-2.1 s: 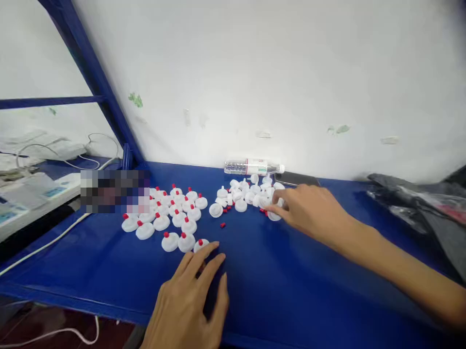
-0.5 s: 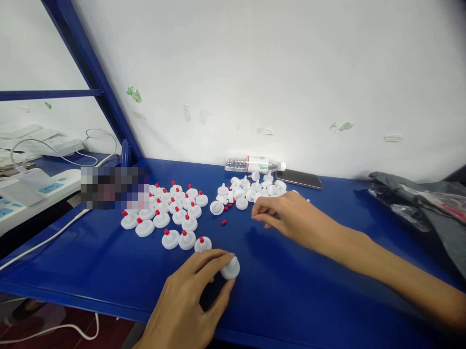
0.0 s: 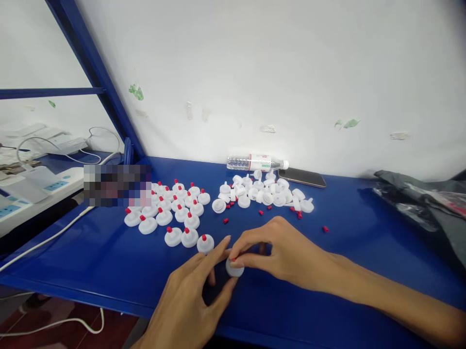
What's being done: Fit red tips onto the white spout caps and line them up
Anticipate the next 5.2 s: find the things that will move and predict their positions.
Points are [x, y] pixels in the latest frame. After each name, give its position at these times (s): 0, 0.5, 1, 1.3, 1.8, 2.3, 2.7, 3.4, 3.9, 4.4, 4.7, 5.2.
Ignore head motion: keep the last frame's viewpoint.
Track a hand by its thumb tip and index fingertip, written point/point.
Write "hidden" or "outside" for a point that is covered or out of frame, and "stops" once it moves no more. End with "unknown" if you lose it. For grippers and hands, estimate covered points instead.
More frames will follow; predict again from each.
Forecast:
white spout cap: [234, 268] [231, 255] [214, 241] stops
white spout cap: hidden hidden [266, 199] [267, 199] [234, 255] [229, 270] [225, 269] [227, 270] [235, 242] stops
white spout cap: [244, 202] [244, 202] [244, 202] [244, 202] [244, 202] [244, 202] [244, 202] [244, 202] [244, 202] [241, 202] [234, 207] [217, 203]
small red tip: [232, 261] [233, 247] [214, 234] stops
small red tip: hidden hidden hidden hidden hidden [251, 214] [251, 215] [229, 265] [236, 236] stops
small red tip: hidden hidden hidden hidden hidden hidden hidden hidden hidden [253, 217] [253, 217] [250, 205]
left hand: [229, 274]/[229, 239] [227, 297]/[246, 286] [223, 274]/[234, 257] [221, 276]/[234, 263] [222, 271]/[237, 270] [235, 277]/[230, 261] [232, 279]/[229, 252] [237, 278]/[232, 256] [221, 273]/[233, 253] [227, 244]/[246, 223] [242, 212]/[245, 199] [225, 207]/[220, 193]
right hand: [234, 265]/[228, 264] [233, 249]/[227, 251] [268, 195]/[270, 190] [271, 195]/[268, 194] [249, 251]/[236, 250] [254, 208]/[250, 205] [255, 216]/[257, 217] [230, 269]/[229, 274] [233, 246]/[231, 236] [243, 193]/[244, 196] [241, 194]/[238, 199] [252, 217]/[251, 218]

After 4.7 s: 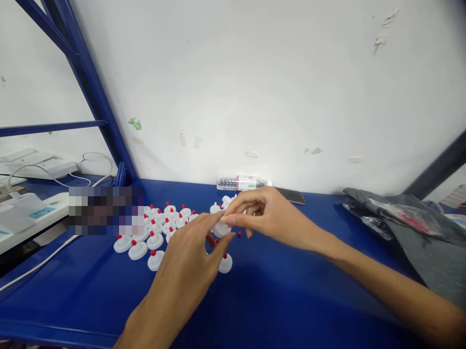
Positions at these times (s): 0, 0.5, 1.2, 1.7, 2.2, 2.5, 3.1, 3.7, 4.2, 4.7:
white spout cap: [222, 227] [208, 223] [220, 224] [225, 222] [233, 233] stops
white spout cap: [210, 226] [210, 226] [210, 226] [210, 226] [210, 226] [212, 225] [212, 221] [208, 208] [219, 217] [266, 239]
small red tip: [240, 235] [236, 224] [231, 209] [231, 211] [234, 226] stops
left hand: [230, 230]/[233, 218] [216, 227]/[212, 214] [230, 227]/[223, 216] [231, 228]/[218, 203] [203, 219]/[208, 215] [206, 226]/[214, 227] [217, 223]/[212, 217] [216, 208]/[209, 205] [225, 213]/[222, 209] [210, 207]/[209, 208]
right hand: [226, 215]/[225, 219] [241, 235]/[240, 236] [231, 216]/[227, 210] [230, 217]/[227, 213] [230, 220]/[227, 220] [235, 211]/[229, 217] [234, 242]/[220, 245] [230, 217]/[227, 209] [233, 214]/[223, 215] [262, 231]/[264, 244]

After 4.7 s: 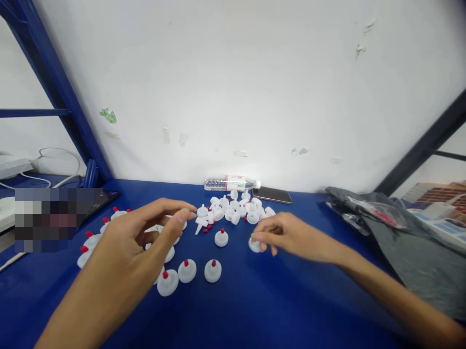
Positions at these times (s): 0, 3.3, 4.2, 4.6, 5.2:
white spout cap: hidden [266, 273] [268, 274] [282, 253] [283, 240]
small red tip: hidden hidden [272, 263] [279, 250] [286, 234]
left hand: [196, 214]/[195, 215] [266, 278]/[265, 262] [266, 283]/[271, 275] [272, 279]/[261, 251] [261, 268]/[268, 253]
right hand: [252, 236]/[254, 249] [288, 253]/[289, 256] [271, 270]/[269, 263] [280, 249]/[280, 246] [284, 215]/[269, 215]

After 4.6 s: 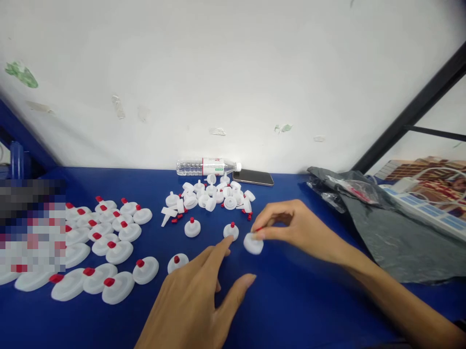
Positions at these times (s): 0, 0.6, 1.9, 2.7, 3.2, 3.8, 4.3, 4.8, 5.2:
white spout cap: [253, 243] [256, 229] stops
small red tip: [250, 241] [261, 222] stops
small red tip: hidden hidden hidden [246, 218] [260, 197] [244, 258] [242, 264] [236, 264] [233, 263]
left hand: [242, 273]/[233, 241] [228, 264]/[238, 245] [234, 267]/[233, 262] [233, 271]/[232, 266] [233, 267]/[232, 264] [226, 269]/[233, 254] [224, 271]/[232, 254] [226, 279]/[233, 269] [220, 265]/[226, 247]
right hand: [252, 239]/[252, 234] [260, 200]/[246, 200] [258, 215]/[257, 218] [251, 217]/[247, 218] [264, 198]/[262, 200] [247, 260]/[245, 262] [243, 273]/[246, 272] [235, 273]/[240, 269] [253, 225]/[249, 226]

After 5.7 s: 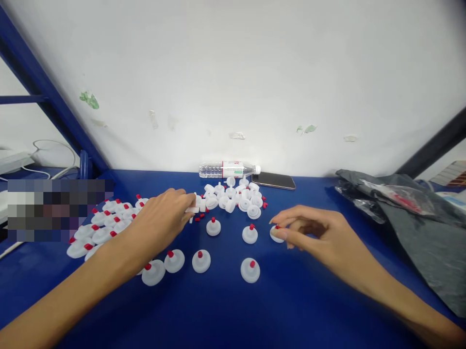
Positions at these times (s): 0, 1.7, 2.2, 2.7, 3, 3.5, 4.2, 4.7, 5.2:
white spout cap: [193, 208] [301, 220] [295, 221] stops
white spout cap: [254, 211] [254, 211] [254, 211] [253, 211] [255, 215] [239, 270] [228, 246] [225, 258] [228, 256]
small red tip: hidden [204, 302] [206, 282] [208, 258] [209, 241] [228, 253] hidden hidden [229, 249]
right hand: [271, 232]/[270, 229] [300, 215]/[303, 220] [293, 209]/[295, 216] [256, 210]/[255, 207] [258, 213]/[258, 214] [252, 264]/[241, 259] [272, 188]/[266, 189] [259, 194]/[259, 196] [263, 190]/[256, 184]

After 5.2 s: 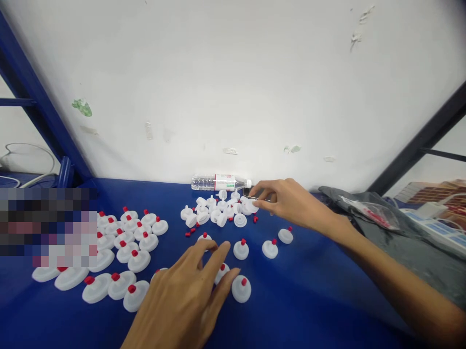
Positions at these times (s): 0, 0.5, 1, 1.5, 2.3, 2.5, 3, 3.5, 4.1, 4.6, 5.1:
white spout cap: [251, 206] [213, 242] [211, 241] [213, 244] [215, 247] [216, 248] [219, 252] [226, 239] [260, 235] [260, 235] hidden
small red tip: hidden hidden hidden [256, 210] [232, 240] [231, 243] [231, 247] [236, 237] hidden hidden hidden
left hand: [222, 267]/[230, 244] [222, 246]/[216, 229] [218, 248]/[216, 227] [217, 250]/[221, 229] [218, 253]/[222, 231] [217, 253]/[223, 232] [218, 257]/[226, 241] [225, 254]/[220, 218] [211, 247]/[220, 226] [226, 259]/[232, 235] [210, 246]/[219, 238]
right hand: [255, 205]/[249, 199] [239, 223]/[232, 220] [260, 219]/[255, 219] [252, 208]/[252, 210] [233, 251]/[229, 241] [233, 252]/[230, 244] [233, 256]/[230, 245] [243, 239]/[234, 238] [264, 234]/[254, 229] [248, 227]/[244, 217] [229, 231]/[214, 221]

